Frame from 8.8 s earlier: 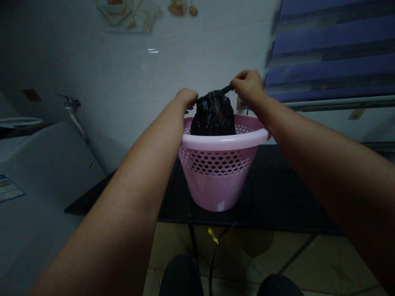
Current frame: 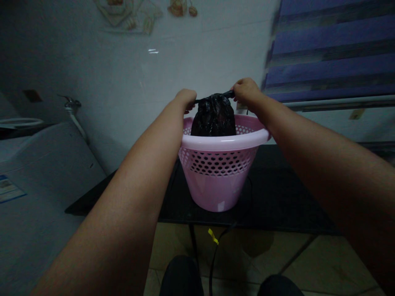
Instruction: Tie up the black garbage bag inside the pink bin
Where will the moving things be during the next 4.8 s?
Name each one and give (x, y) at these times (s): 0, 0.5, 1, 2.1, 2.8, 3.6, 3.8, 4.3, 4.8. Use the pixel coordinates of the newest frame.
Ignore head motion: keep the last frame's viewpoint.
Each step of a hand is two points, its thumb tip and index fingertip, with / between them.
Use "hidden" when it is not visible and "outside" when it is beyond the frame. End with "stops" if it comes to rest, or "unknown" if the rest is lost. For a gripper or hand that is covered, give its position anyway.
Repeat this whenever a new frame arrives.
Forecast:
right hand: (233, 89)/(227, 93) (232, 88)/(225, 95) (227, 86)/(226, 95) (226, 102)/(227, 101) (225, 108)/(223, 109) (225, 104)/(224, 107) (224, 104)/(223, 107) (222, 102)/(223, 107) (221, 97)/(223, 105)

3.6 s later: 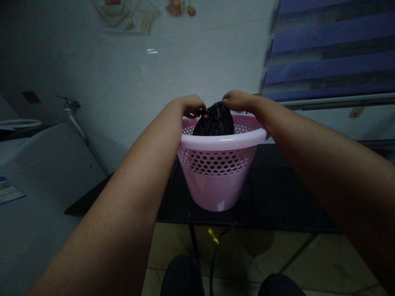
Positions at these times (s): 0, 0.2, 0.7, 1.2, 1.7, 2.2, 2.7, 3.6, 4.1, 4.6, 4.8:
left hand: (204, 114)/(207, 113) (205, 115)/(209, 113) (205, 116)/(209, 114) (207, 108)/(209, 109) stops
right hand: (224, 103)/(223, 107) (223, 104)/(222, 107) (221, 102)/(222, 106) (219, 97)/(222, 104) (220, 100)/(222, 106) (222, 94)/(223, 102) (222, 97)/(223, 103) (222, 97)/(224, 103) (222, 96)/(224, 103) (223, 94)/(225, 102) (224, 93)/(225, 101)

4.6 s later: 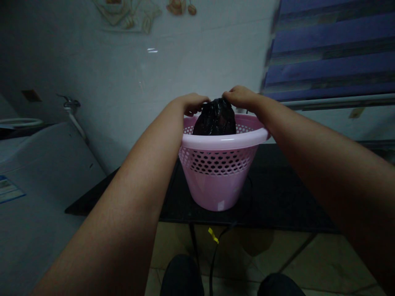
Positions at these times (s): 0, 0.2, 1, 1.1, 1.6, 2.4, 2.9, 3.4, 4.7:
left hand: (209, 104)/(208, 109) (209, 105)/(208, 109) (205, 107)/(207, 109) (205, 108)/(207, 109) (205, 108)/(205, 110) stops

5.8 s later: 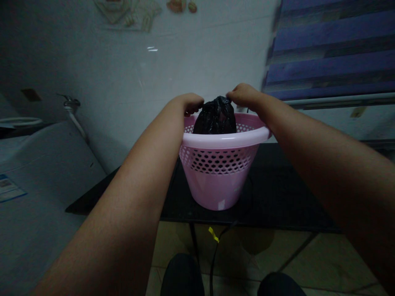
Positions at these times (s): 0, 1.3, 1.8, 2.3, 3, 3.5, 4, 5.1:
left hand: (201, 107)/(200, 107) (201, 107)/(203, 111) (200, 108)/(201, 109) (199, 106)/(200, 107) (200, 107)/(199, 108) (201, 109)/(201, 112) (201, 109)/(200, 112) (209, 114)/(202, 117)
right hand: (229, 96)/(230, 101) (230, 96)/(233, 102) (230, 96)/(231, 101) (230, 96)/(231, 101) (229, 97)/(230, 102) (229, 98)/(230, 102) (224, 97)/(227, 101) (220, 106)/(225, 110)

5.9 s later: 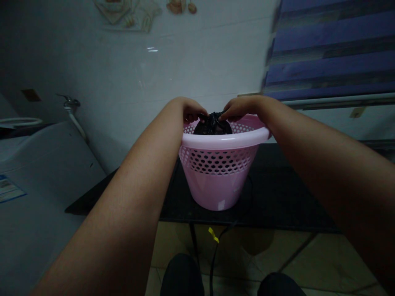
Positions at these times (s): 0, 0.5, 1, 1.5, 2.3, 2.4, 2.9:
left hand: (209, 119)/(204, 126) (209, 122)/(207, 125) (210, 120)/(209, 125) (209, 118)/(210, 119) (212, 110)/(209, 117) (213, 110)/(210, 116) (215, 107)/(211, 115)
right hand: (218, 120)/(224, 122) (221, 124)/(225, 127) (223, 120)/(225, 120) (221, 117)/(222, 115) (222, 111)/(221, 109) (222, 111)/(221, 108) (224, 109)/(224, 106)

